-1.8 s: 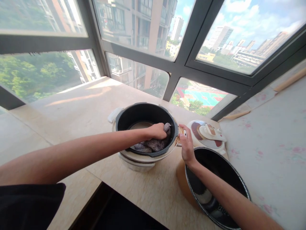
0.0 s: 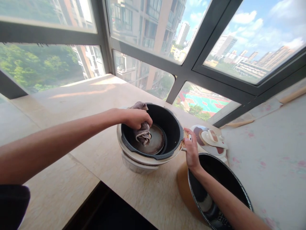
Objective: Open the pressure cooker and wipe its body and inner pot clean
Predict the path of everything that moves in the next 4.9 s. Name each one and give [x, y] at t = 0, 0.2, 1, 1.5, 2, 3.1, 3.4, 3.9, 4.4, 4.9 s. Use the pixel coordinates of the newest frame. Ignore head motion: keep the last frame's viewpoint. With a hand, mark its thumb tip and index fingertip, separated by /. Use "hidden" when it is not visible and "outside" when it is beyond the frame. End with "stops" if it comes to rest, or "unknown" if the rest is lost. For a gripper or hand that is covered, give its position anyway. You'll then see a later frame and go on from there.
gray-purple cleaning cloth: [143, 130] [147, 128] [149, 131] [153, 124] [158, 128] [150, 133] [152, 124] [161, 135] [146, 141] [137, 135]
left hand: [137, 125]/[146, 131] [144, 123]/[152, 128] [146, 133]/[147, 129] [151, 124]/[152, 123] [162, 131]/[164, 132] [140, 132]/[151, 132] [150, 123]/[154, 120] [158, 134]/[168, 136] [147, 138]/[149, 152] [135, 131]/[144, 141]

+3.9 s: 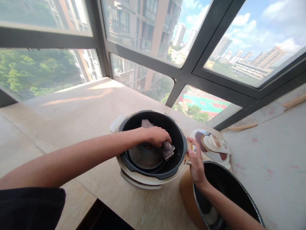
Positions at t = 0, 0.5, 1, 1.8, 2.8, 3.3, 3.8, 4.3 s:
gray-purple cleaning cloth: [163, 144] [147, 154] [137, 146] [131, 120] [108, 142] [102, 186] [129, 209] [192, 229]
left hand: [160, 143]/[170, 145] [148, 151]/[151, 167] [134, 142]/[144, 152] [116, 119]/[135, 112] [110, 135]/[112, 116] [105, 175]/[118, 148] [120, 224]/[145, 188] outside/[202, 214]

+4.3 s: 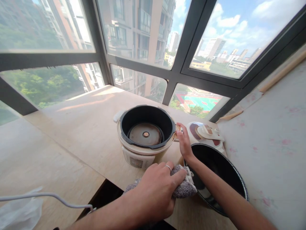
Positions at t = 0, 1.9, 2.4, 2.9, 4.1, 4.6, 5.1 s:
gray-purple cleaning cloth: [177, 183] [116, 140] [121, 153] [119, 139] [121, 137] [129, 156] [123, 133]
gold and white pressure cooker body: [146, 135] [153, 135] [153, 135] [153, 134] [159, 146] [161, 143] [158, 142]
left hand: [172, 193]/[185, 173] [118, 140]/[113, 132] [124, 150]/[113, 144] [124, 123]/[124, 120] [124, 133]/[123, 128] [135, 161]/[121, 155] [127, 134]/[122, 129]
right hand: [178, 130]/[177, 124] [173, 121]/[171, 116] unknown

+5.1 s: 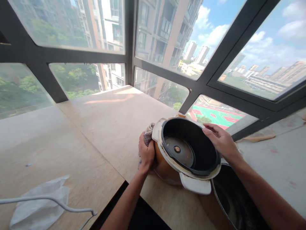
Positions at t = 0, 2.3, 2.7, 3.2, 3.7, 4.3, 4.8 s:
gray-purple cleaning cloth: [148, 137] [159, 135] [154, 145] [162, 161] [150, 139] [150, 141] [144, 151]
gold and white pressure cooker body: [186, 153] [191, 146] [189, 146] [183, 141] [181, 142] [180, 140] [178, 135]
left hand: [152, 139]/[147, 132] [172, 116]/[168, 118] [161, 122]/[159, 125] [158, 143]/[151, 138] [150, 115]/[155, 118] [166, 115]/[165, 118] [161, 125]/[155, 123]
right hand: [203, 128]/[202, 125] [222, 152]/[218, 149] [218, 143]/[218, 142] [204, 116]/[204, 120] [206, 144]/[205, 149] [200, 147]/[203, 151] [199, 131]/[201, 129]

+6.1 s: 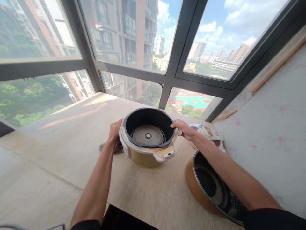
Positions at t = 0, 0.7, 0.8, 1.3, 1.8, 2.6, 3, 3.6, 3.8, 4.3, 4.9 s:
gray-purple cleaning cloth: [115, 145] [98, 165] [97, 157] [98, 160] [61, 216] outside [243, 213] [293, 192] [298, 184] [223, 176] [196, 183]
gold and white pressure cooker body: [148, 137] [138, 145] [138, 145] [137, 148] [138, 145] stops
black-lined inner pot: [219, 186] [219, 186] [219, 186] [219, 186] [219, 186] [219, 186] [219, 186] [216, 178] [217, 181] [202, 184] [203, 184]
left hand: [125, 119]/[123, 126] [95, 145]/[101, 144] [96, 136]/[101, 138] [90, 144]/[94, 145] outside [234, 206]/outside [222, 183]/[235, 178] [206, 180]/[199, 160] [202, 181]/[199, 160] [188, 183]/[185, 160] [186, 175]/[182, 159]
right hand: [170, 127]/[172, 123] [155, 120]/[156, 123] [160, 124]/[159, 128] [169, 137]/[165, 140] [192, 166]/[186, 154] [214, 213]/[236, 192] [243, 211]/[252, 192] [295, 184]/outside [295, 176]/outside [223, 169]/[230, 153] [188, 189]/[191, 163]

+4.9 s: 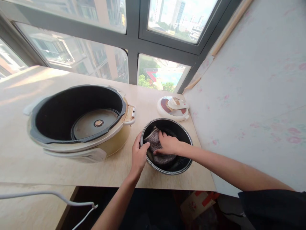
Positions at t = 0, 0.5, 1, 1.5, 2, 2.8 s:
gray-purple cleaning cloth: [161, 147] [161, 159] [173, 149] [160, 143] [157, 151] [160, 153]
left hand: [149, 142]/[146, 130] [148, 140]/[145, 130] [150, 139]/[148, 130] [149, 139]/[146, 130] [149, 138]/[145, 129] [141, 138]/[143, 131]
right hand: [154, 153]/[159, 132] [153, 159]/[147, 148] [172, 153]/[163, 157] [159, 143]/[150, 142] [156, 149]/[147, 144] [152, 147]/[148, 136]

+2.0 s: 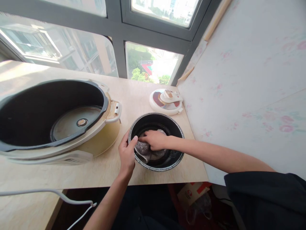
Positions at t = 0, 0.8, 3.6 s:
gray-purple cleaning cloth: [149, 147] [149, 150] [142, 133]
left hand: [137, 136]/[134, 126] [129, 135]/[132, 128] [131, 139]/[132, 126]
right hand: [148, 146]/[138, 141] [140, 145]/[136, 133] [134, 130]/[137, 125]

